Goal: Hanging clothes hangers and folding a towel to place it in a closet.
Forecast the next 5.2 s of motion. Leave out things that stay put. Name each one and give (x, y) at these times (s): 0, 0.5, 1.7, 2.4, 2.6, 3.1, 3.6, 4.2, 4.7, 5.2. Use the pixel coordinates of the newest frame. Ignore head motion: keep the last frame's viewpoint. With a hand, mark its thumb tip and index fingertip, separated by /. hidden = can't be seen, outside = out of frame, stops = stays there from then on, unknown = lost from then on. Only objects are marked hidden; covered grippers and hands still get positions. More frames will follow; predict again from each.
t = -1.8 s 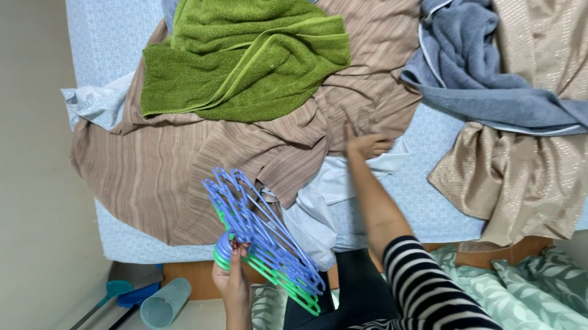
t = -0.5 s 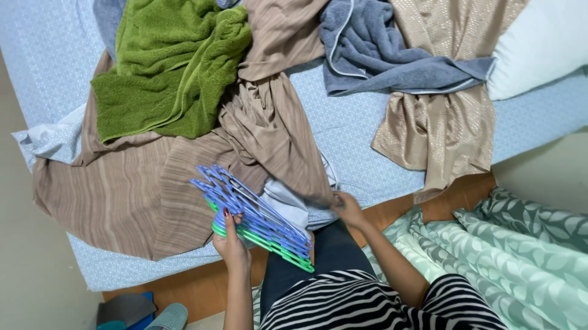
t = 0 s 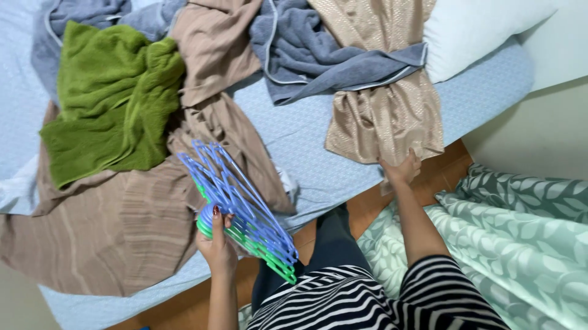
bunch of blue and green hangers: (239, 211) (335, 180) (326, 191) (230, 257) (202, 296) outside outside outside outside outside
shiny gold cloth: (384, 96) (374, 92) (320, 76) (295, 31) (295, 31) (295, 31) (295, 31) (295, 31) (295, 31) hidden
left hand: (215, 213)/(221, 213) (312, 181)/(316, 180) (297, 191)/(301, 188) (208, 303)/(204, 276) outside/(171, 318) outside outside outside outside outside
right hand: (379, 161)/(413, 147) (379, 118)/(383, 122) (395, 108)/(414, 93) (264, 234)/(255, 247) (243, 277)/(243, 283) outside/(237, 327) outside outside outside outside

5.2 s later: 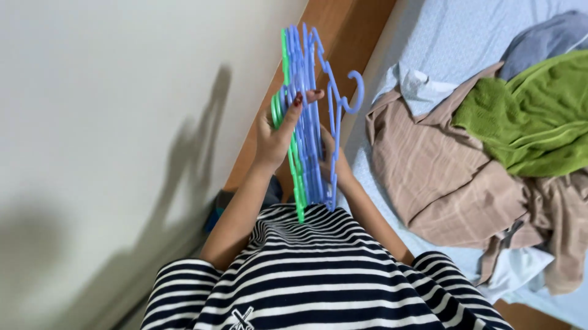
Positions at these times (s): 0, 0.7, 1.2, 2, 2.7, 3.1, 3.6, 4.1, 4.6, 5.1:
bunch of blue and green hangers: (308, 119) outside outside outside outside outside outside outside outside outside
left hand: (298, 102)/(311, 94) outside outside outside outside outside outside outside outside outside
right hand: (307, 154)/(316, 122) (355, 48)/(372, 27) outside outside outside outside outside outside outside outside

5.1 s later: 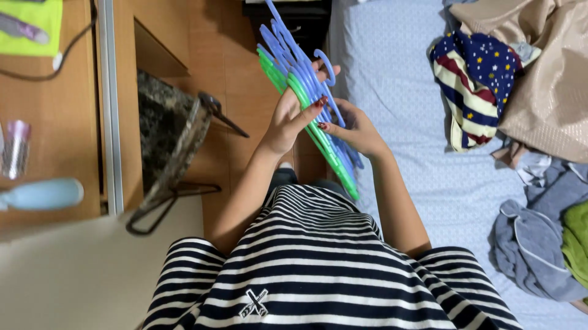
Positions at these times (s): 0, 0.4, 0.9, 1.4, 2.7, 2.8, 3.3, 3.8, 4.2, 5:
bunch of blue and green hangers: (311, 108) outside outside outside hidden hidden hidden hidden hidden hidden
left hand: (319, 106)/(316, 60) outside outside outside outside unknown
right hand: (323, 127)/(322, 102) (315, 23)/(317, 28) outside outside unknown

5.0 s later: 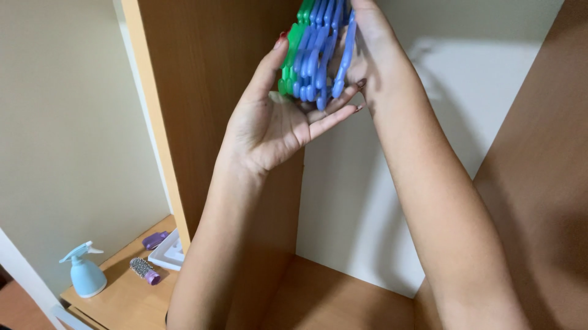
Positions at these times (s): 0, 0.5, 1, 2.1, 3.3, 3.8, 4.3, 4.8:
bunch of blue and green hangers: (317, 50) (293, 50) hidden hidden hidden hidden hidden hidden
left hand: (278, 42)/(328, 52) (252, 88)/(266, 81) (257, 136)/(275, 129) outside outside outside unknown
right hand: outside/(312, 9) outside unknown

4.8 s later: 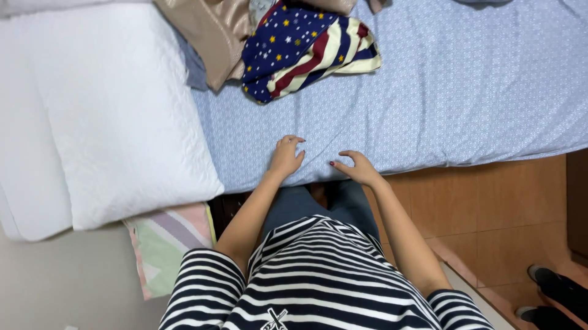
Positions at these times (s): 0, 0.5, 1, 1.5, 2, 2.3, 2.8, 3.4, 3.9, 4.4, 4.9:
gray-blue towel with white trim: outside outside outside outside outside outside (539, 87) (453, 100) (442, 97) (447, 95) (452, 92)
left hand: (304, 153)/(303, 141) (397, 104)/(398, 92) (449, 111)/(447, 100) (454, 78)/(455, 68) (474, 66)/(486, 31) (477, 82)/(486, 64) (426, 92)/(430, 77) (379, 166)/(359, 148) (354, 119)/(340, 109) unknown
right hand: (334, 165)/(341, 153) (418, 95)/(424, 84) (480, 14)/outside outside (486, 54)/(485, 46) (511, 100)/(514, 90) outside (551, 161)/(551, 139) (575, 108)/(575, 104) unknown

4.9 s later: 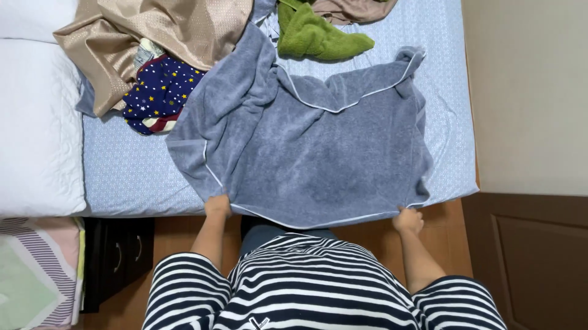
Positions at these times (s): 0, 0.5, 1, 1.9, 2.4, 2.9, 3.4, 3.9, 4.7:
gray-blue towel with white trim: (308, 142) (322, 99) (325, 129) (327, 130) (318, 124) (292, 94) (330, 147) (322, 143) (326, 153)
left hand: (227, 208)/(224, 200) (206, 106)/(189, 107) (254, 209)/(249, 197) (207, 184)/(212, 174) (166, 179)/(171, 174) (165, 154)/(173, 139) (209, 206)/(209, 200) (247, 191)/(243, 184) (254, 152)/(258, 150)
right hand: (397, 215)/(398, 206) (494, 136)/(493, 124) (372, 217)/(382, 194) (314, 211)/(308, 197) (354, 179)/(353, 170) (383, 167)/(373, 146) (347, 219)/(344, 212) (240, 201)/(242, 184) (261, 278)/(267, 276)

